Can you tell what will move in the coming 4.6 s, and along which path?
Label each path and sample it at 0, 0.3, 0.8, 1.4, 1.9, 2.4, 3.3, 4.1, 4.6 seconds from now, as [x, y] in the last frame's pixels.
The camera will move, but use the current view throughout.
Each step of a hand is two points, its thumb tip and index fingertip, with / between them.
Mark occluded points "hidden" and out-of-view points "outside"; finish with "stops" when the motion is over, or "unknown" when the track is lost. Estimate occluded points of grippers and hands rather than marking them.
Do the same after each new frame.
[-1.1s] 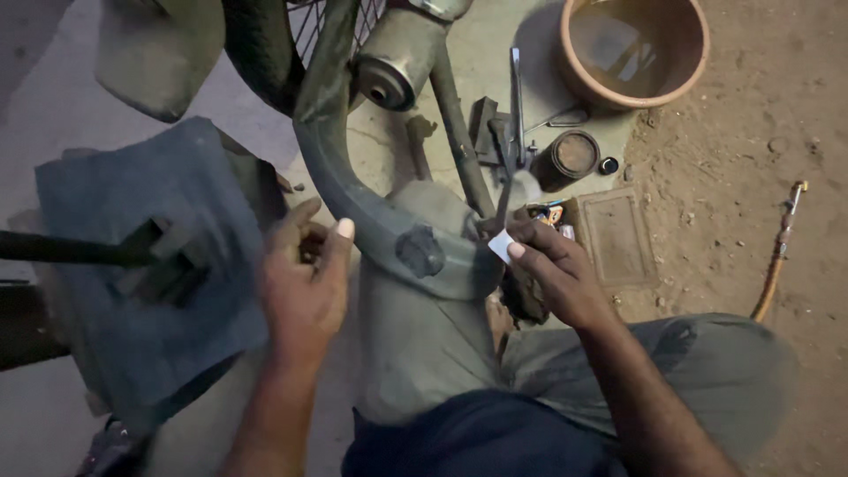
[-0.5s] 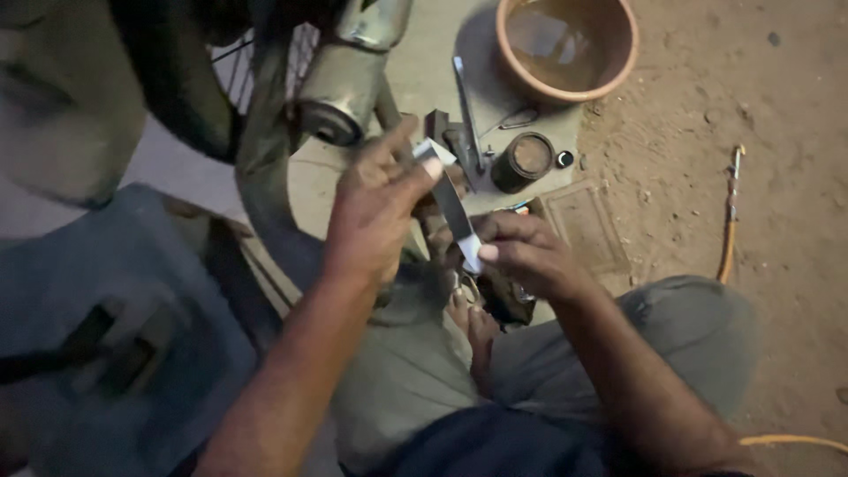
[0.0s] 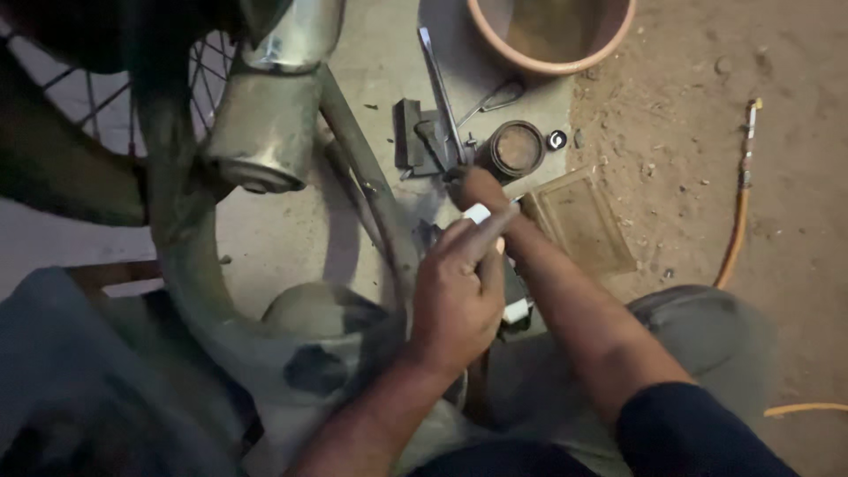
black rubber patch strip with white ends: [505, 269] [486, 247] [479, 253] [307, 134] [298, 132] [292, 123] [288, 122] [294, 124] [285, 122]
dark metal tire lever tool: [437, 155] [435, 151] [648, 112] [496, 154] [362, 119] [376, 146] [360, 131] [406, 114] [396, 148]
left hand: [492, 242]/[504, 200] [477, 230]/[482, 204] [462, 223]/[464, 188] [271, 85]/[263, 71] [257, 91]/[240, 62] [248, 88]/[225, 46] [243, 91]/[221, 58] [229, 88]/[190, 38] [226, 95]/[194, 45]
right hand: [444, 188]/[437, 176] [439, 180]/[434, 175] [699, 94]/[677, 98] [491, 154]/[478, 133] [346, 125]/[347, 104] [355, 146]/[356, 135] [343, 132]/[345, 127] [401, 99]/[388, 110] [404, 123]/[388, 134]

